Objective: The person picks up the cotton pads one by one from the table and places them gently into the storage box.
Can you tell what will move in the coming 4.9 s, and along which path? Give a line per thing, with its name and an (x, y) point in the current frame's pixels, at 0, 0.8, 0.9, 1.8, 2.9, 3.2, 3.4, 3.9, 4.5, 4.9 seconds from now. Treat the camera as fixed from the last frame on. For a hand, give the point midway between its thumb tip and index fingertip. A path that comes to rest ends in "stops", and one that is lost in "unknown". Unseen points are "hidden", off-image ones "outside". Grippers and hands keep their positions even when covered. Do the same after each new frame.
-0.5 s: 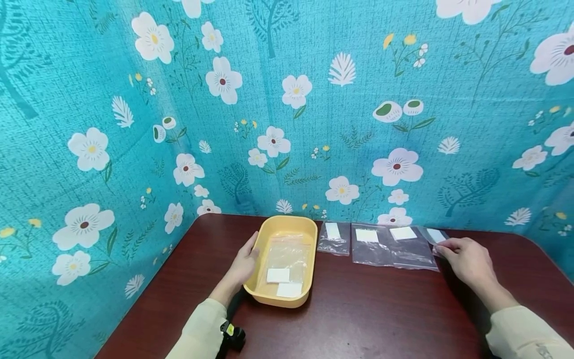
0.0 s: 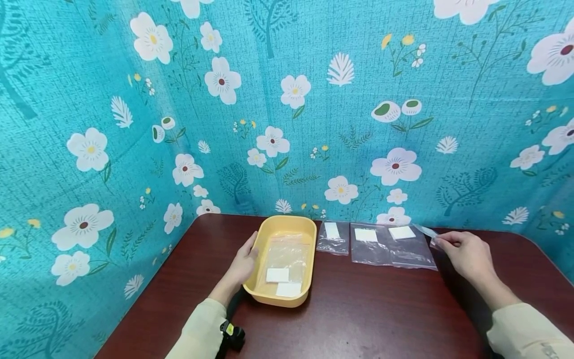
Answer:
small clear bag with white cotton pad: (429, 234) (419, 231) (418, 231) (407, 225) (372, 223) (355, 224) (343, 224) (316, 226) (298, 229) (291, 232)
right hand: (443, 241) (440, 229) (439, 227) (431, 220) (392, 220) (374, 219) (363, 219) (335, 221) (314, 224) (307, 225)

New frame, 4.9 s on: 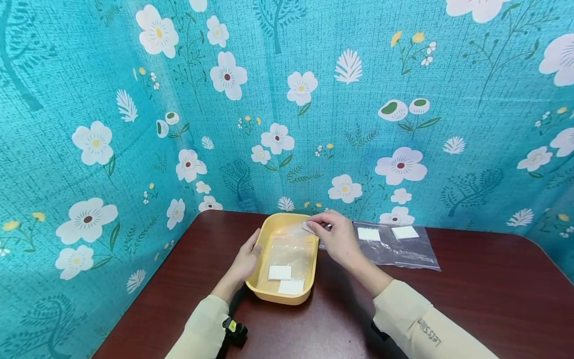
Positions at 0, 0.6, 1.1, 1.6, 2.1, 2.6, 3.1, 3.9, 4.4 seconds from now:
small clear bag with white cotton pad: (295, 230) (291, 233) (285, 241) (281, 251) (283, 268) stops
right hand: (312, 223) (306, 224) (295, 233) (288, 251) (286, 263) (306, 242) (339, 237) (394, 241) (413, 247)

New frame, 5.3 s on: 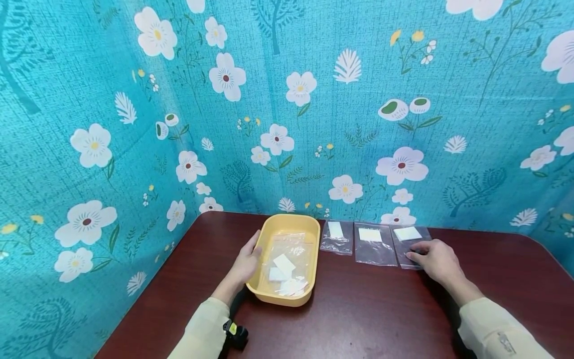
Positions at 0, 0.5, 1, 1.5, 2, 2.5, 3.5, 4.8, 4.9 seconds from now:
clear zip bag with white cotton pad: (412, 246) (410, 246) (410, 246) (409, 246) (411, 248) (412, 248) (414, 240) (410, 229) (409, 229)
right hand: (416, 254) (417, 257) (417, 256) (417, 256) (418, 255) (419, 247) (424, 231) (422, 219) (420, 219)

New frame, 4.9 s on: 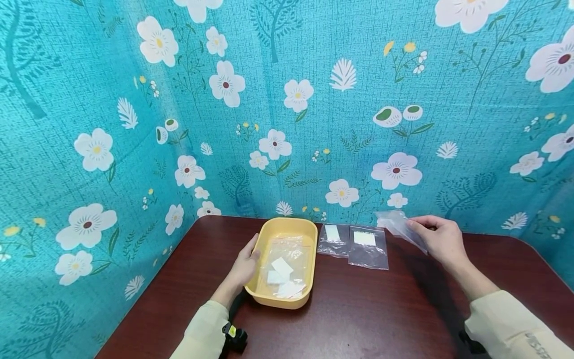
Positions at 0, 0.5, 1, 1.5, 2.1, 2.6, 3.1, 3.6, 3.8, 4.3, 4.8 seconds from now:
clear zip bag with white cotton pad: (401, 229) (383, 229) (355, 227) (324, 227) (301, 233) (296, 237) (294, 240) (289, 248) (286, 252) (282, 264) (282, 271)
right hand: (414, 221) (396, 220) (366, 218) (334, 219) (308, 225) (303, 227) (302, 228) (296, 235) (293, 240) (287, 257) (281, 277)

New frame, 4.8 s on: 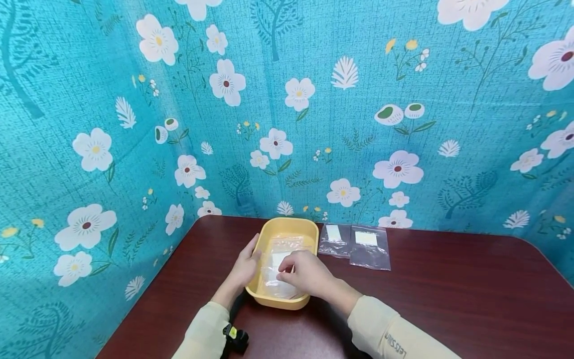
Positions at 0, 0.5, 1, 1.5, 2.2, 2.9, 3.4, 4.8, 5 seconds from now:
right hand: (283, 277) (281, 276) (292, 261) (328, 245) (375, 246) (379, 255) stops

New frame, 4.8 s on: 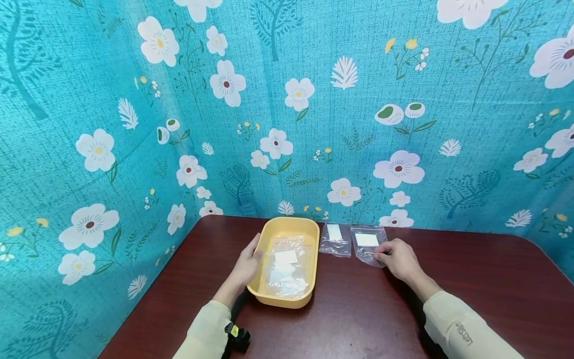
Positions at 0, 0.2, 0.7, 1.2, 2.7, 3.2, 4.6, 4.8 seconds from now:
clear zip bag with white cotton pad: (369, 247) (369, 247) (369, 248) (368, 245) (365, 226) (367, 219) (316, 229) (309, 230)
right hand: (381, 257) (381, 258) (382, 257) (381, 253) (382, 222) (384, 215) (330, 223) (322, 223)

